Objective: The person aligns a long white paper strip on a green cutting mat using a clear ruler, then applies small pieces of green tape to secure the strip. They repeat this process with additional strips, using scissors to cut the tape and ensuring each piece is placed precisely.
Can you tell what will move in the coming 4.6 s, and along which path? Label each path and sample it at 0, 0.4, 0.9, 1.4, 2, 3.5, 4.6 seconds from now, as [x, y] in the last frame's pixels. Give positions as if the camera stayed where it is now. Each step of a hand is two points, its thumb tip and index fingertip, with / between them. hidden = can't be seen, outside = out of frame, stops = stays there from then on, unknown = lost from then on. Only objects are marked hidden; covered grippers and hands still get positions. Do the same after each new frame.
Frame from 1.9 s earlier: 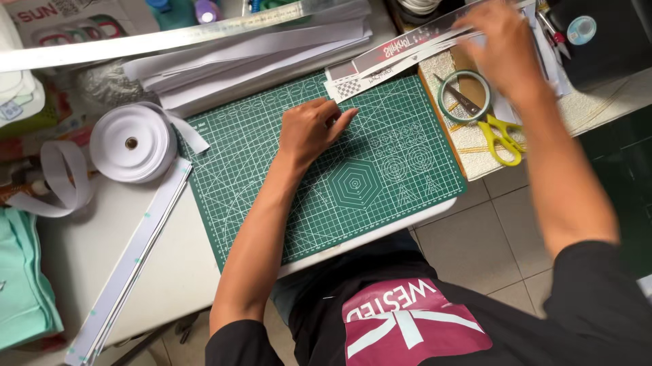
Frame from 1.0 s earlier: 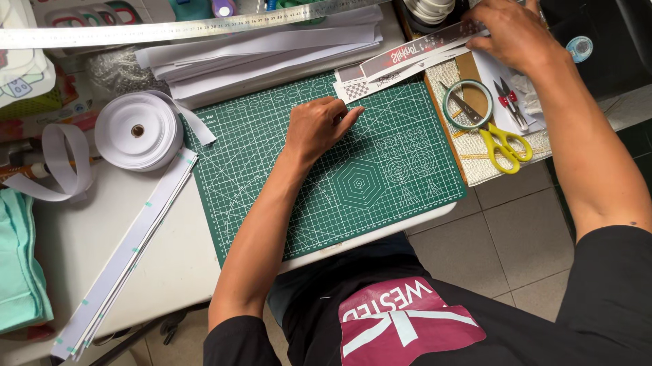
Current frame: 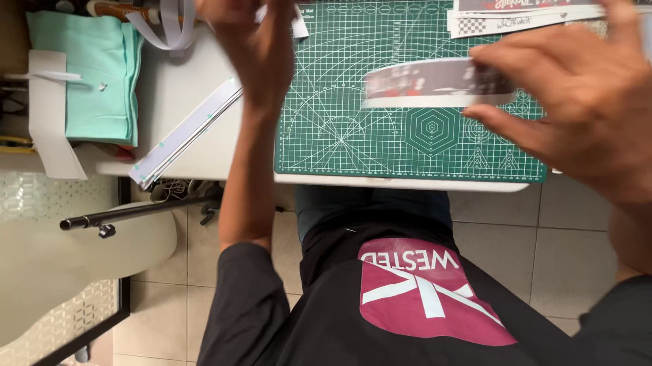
grey and red printed paper strip: [448, 81] [401, 107] [395, 105] [390, 102] [392, 101] [399, 98] [397, 98]
left hand: outside/[283, 1] [339, 125]/[327, 111] [357, 155]/[342, 109] [352, 147]/[332, 105] [347, 135]/[325, 102] [352, 145]/[331, 100] [351, 143]/[330, 103]
right hand: [482, 113]/[490, 63] [422, 125]/[424, 87] [488, 125]/[491, 110] [481, 121]/[484, 113] [481, 124]/[483, 118] [479, 124]/[484, 111] [480, 125]/[485, 111]

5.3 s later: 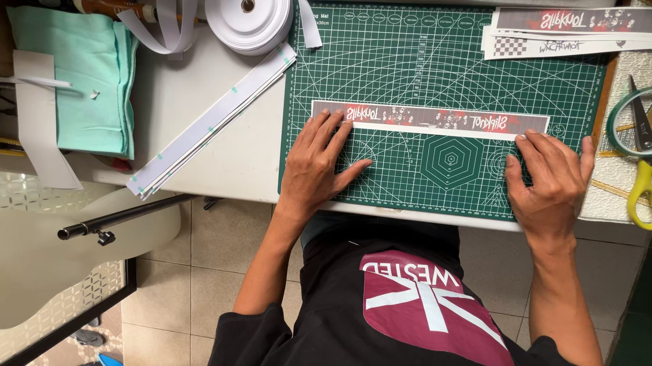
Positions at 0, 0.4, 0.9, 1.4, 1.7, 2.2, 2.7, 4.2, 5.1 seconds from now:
left hand: [370, 163]/[348, 122] [368, 162]/[348, 120] [365, 162]/[345, 122] [365, 161]/[343, 118] [358, 158]/[339, 120] [349, 160]/[336, 125] [374, 64]/[367, 30] unknown
right hand: [511, 158]/[520, 147] [512, 160]/[517, 147] [507, 160]/[516, 144] [526, 131]/[536, 113] [555, 8]/outside [516, 14]/[520, 3] [507, 13]/[510, 4] [487, 24]/outside [482, 79]/[480, 84]

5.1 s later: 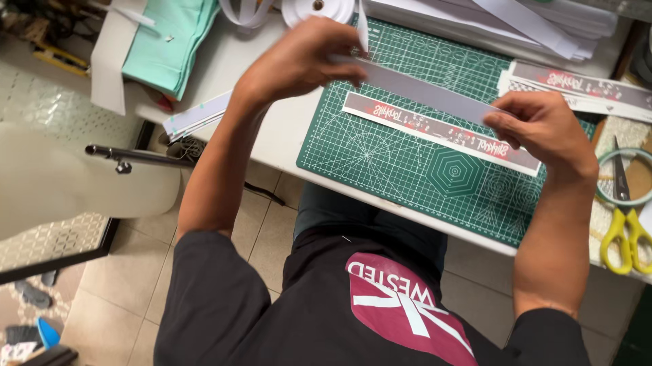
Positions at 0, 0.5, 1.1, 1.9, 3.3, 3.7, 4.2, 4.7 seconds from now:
long white strip: [423, 91] [451, 119] [443, 139] [437, 145] [434, 143] [434, 142] [433, 143] [438, 143]
left hand: [368, 71]/[370, 59] [343, 102]/[349, 99] [341, 104]/[345, 100] [340, 107]/[338, 101] stops
right hand: [493, 113]/[491, 118] [563, 146]/[565, 146] [557, 170]/[558, 169] [545, 181]/[549, 182] [539, 176]/[547, 177] [537, 176]/[546, 177] [534, 179]/[548, 177] [539, 183]/[543, 182]

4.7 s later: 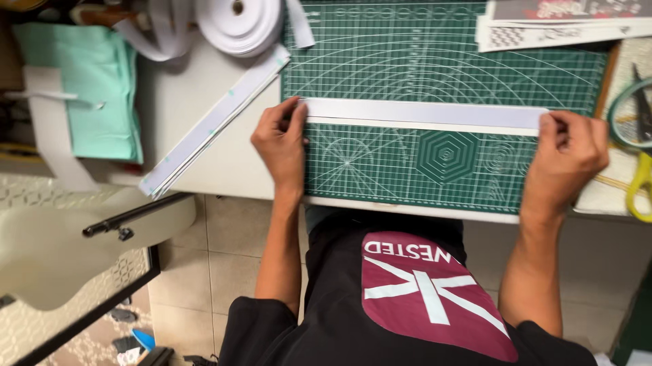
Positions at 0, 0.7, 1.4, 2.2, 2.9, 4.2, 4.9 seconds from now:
green tape roll: [637, 114] [637, 114] [637, 114] [637, 114] [637, 114] [455, 143] [437, 166]
left hand: [301, 106]/[297, 97] [304, 105]/[299, 97] [303, 107]/[298, 98] [300, 111]/[291, 97] [282, 104]/[282, 97] [489, 198]/[481, 98] [465, 207]/[470, 140]
right hand: [546, 122]/[549, 122] [547, 122]/[551, 121] [547, 121]/[549, 121] [541, 124]/[547, 121] [550, 129]/[564, 122] [467, 187]/[464, 179] [470, 176]/[470, 162]

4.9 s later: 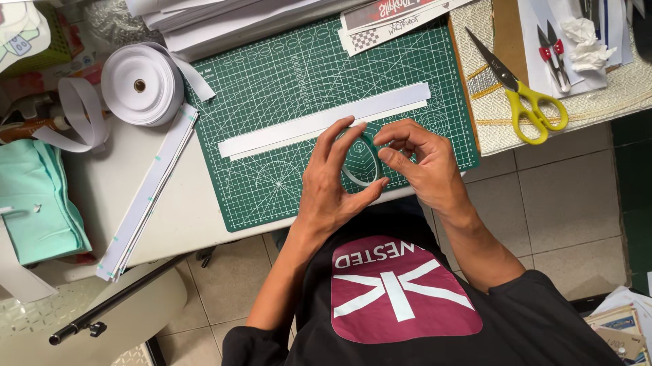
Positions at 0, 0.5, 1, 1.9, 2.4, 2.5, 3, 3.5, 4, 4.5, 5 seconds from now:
green tape roll: [360, 159] [363, 178] [360, 194] [371, 200] [369, 214] [362, 215] [349, 205] [346, 208] [353, 211] [351, 197] [356, 194]
red thread snips: [552, 54] [552, 54] [552, 54] [552, 54] [552, 54] [552, 54] [560, 49] [385, 179] [376, 181] [396, 159] [389, 161]
left hand: [387, 184]/[363, 125] [394, 203]/[367, 139] [389, 206]/[372, 141] [390, 206]/[375, 149] [387, 229]/[383, 171] [381, 227]/[378, 168] [358, 218]/[354, 155] [356, 224]/[354, 159] [365, 232]/[364, 166] [371, 223]/[351, 149] [377, 222]/[357, 161]
right hand: [379, 156]/[377, 144] [375, 156]/[376, 151] [372, 159]/[373, 153] [372, 158]/[376, 149] [414, 165]/[401, 146] [482, 128]/[469, 104] [557, 73]/[567, 52] [397, 176]/[389, 186] [383, 179]/[377, 187] [384, 177]/[374, 163] [365, 175]/[367, 170]

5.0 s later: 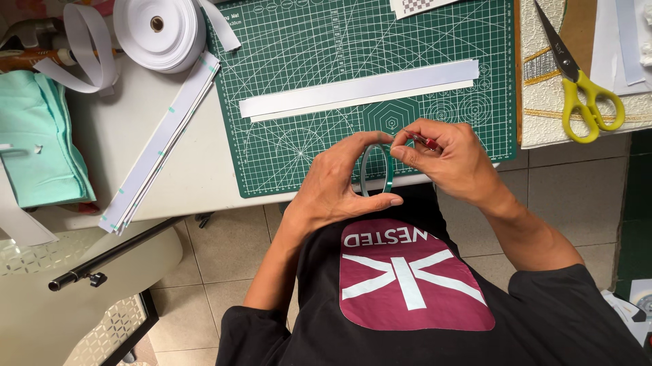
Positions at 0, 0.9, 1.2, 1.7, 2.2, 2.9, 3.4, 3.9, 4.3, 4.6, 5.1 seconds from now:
green tape roll: [377, 173] [377, 192] [380, 195] [366, 184] [368, 189] [369, 190] [370, 191] [366, 156] [492, 79] [627, 34] [616, 38]
red thread snips: [424, 141] [430, 133] [423, 133] [397, 155] [392, 162] [393, 163] [395, 163] [460, 144] [514, 128] [624, 69] hidden
left hand: [401, 204]/[389, 137] [395, 216]/[388, 142] [390, 232]/[392, 147] [377, 211]/[373, 135] [380, 218]/[377, 141] [381, 217]/[380, 142] [383, 219]/[382, 139] [390, 181]/[351, 104] [388, 177]/[354, 102] [385, 169]/[359, 109] [392, 182]/[357, 116]
right hand: [393, 153]/[395, 148] [394, 147]/[395, 135] [394, 150]/[393, 152] [405, 147]/[396, 167] [400, 154]/[393, 173] [401, 154]/[396, 174] [403, 156]/[397, 174] [387, 196]/[386, 174] [499, 121]/[494, 113] [604, 67]/[629, 57] [593, 63]/[613, 44]

